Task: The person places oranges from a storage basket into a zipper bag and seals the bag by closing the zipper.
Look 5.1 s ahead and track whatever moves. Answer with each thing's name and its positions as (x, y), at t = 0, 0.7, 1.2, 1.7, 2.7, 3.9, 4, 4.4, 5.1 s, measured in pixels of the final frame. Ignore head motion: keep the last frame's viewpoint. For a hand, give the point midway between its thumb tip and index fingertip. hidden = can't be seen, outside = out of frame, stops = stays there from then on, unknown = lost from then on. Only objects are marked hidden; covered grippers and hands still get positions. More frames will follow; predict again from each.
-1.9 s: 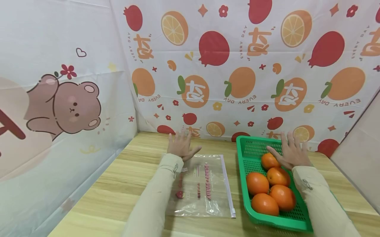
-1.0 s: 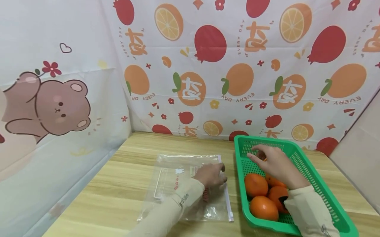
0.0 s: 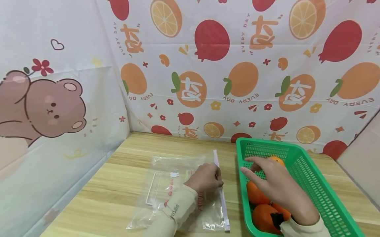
clear plastic zipper bag: (183, 193) (193, 194) (200, 199) (200, 204) (195, 196) (202, 196) stops
orange: (275, 165) (275, 165) (275, 165) (275, 165) (275, 165) (275, 165) (275, 165) (273, 165) (266, 151)
left hand: (211, 184) (212, 164) (217, 166) (203, 171) (177, 162) (204, 164) stops
right hand: (233, 164) (219, 165) (217, 168) (222, 177) (229, 178) (260, 151) (259, 154) (258, 162) (253, 150)

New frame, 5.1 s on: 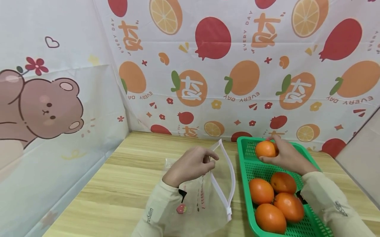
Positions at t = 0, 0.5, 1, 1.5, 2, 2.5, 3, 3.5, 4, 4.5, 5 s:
orange: (266, 151) (239, 154) (226, 170) (218, 178) (212, 186) (191, 187) stops
orange: (283, 184) (283, 184) (283, 184) (283, 184) (283, 184) (283, 184) (283, 184) (282, 182) (280, 168) (255, 153) (225, 172)
left hand: (205, 164) (206, 163) (207, 162) (207, 160) (208, 161) (208, 160) (208, 159) (208, 158) (206, 159) (207, 159) (208, 156)
right hand: (253, 150) (228, 152) (213, 168) (204, 183) (204, 191) (224, 158) (262, 159) (265, 179) (263, 164) (244, 151) (215, 170)

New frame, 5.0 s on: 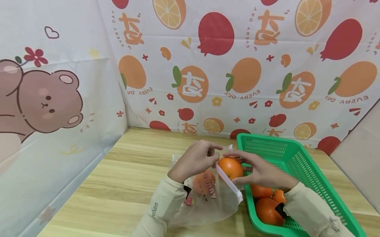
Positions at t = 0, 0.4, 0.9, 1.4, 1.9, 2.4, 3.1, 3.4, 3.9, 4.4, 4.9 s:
orange: (230, 170) (225, 186) (217, 186) (216, 189) stops
orange: (261, 188) (261, 188) (261, 188) (261, 188) (261, 188) (259, 186) (247, 163) (236, 168) (230, 164) (229, 164) (228, 167)
left hand: (211, 154) (213, 156) (213, 153) (213, 155) (213, 155) (212, 154) (214, 156) (215, 156) (217, 152) stops
right hand: (218, 167) (209, 184) (206, 191) (232, 157) (248, 174) (246, 186) (239, 159) (228, 163) (218, 165) (219, 164) (217, 172)

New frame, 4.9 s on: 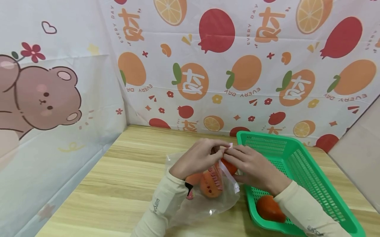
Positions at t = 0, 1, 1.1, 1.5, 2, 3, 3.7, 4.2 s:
orange: (227, 164) (216, 180) (215, 181) (212, 182) stops
orange: (285, 199) (285, 199) (285, 199) (285, 199) (285, 199) (243, 161) (234, 165) (229, 171)
right hand: (216, 169) (212, 181) (213, 178) (249, 158) (272, 202) (236, 157) (223, 160) (217, 169)

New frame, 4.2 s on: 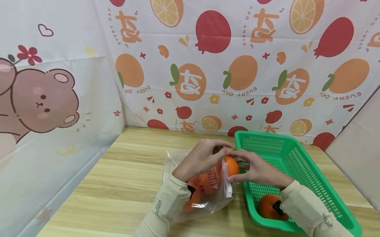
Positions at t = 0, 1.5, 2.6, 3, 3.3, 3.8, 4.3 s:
orange: (228, 169) (215, 181) stops
orange: (273, 207) (273, 207) (272, 209) (270, 183) (262, 171) (240, 174) (234, 171)
right hand: (216, 167) (215, 179) (255, 206) (255, 180) (250, 167) (230, 169) (222, 171)

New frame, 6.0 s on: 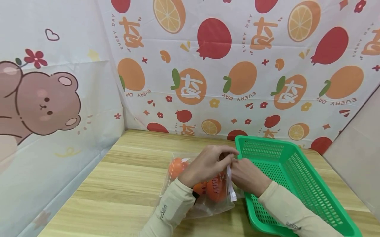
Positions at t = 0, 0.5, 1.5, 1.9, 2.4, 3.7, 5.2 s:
clear plastic zipper bag: (198, 186) (198, 186) (196, 188) (195, 184) (195, 180) (204, 170) (211, 166)
orange: (217, 188) (217, 189) (212, 191) (209, 192) (206, 186) hidden hidden
left hand: (227, 157) (228, 156) (228, 157) (216, 147) (205, 138) (186, 128) (159, 129)

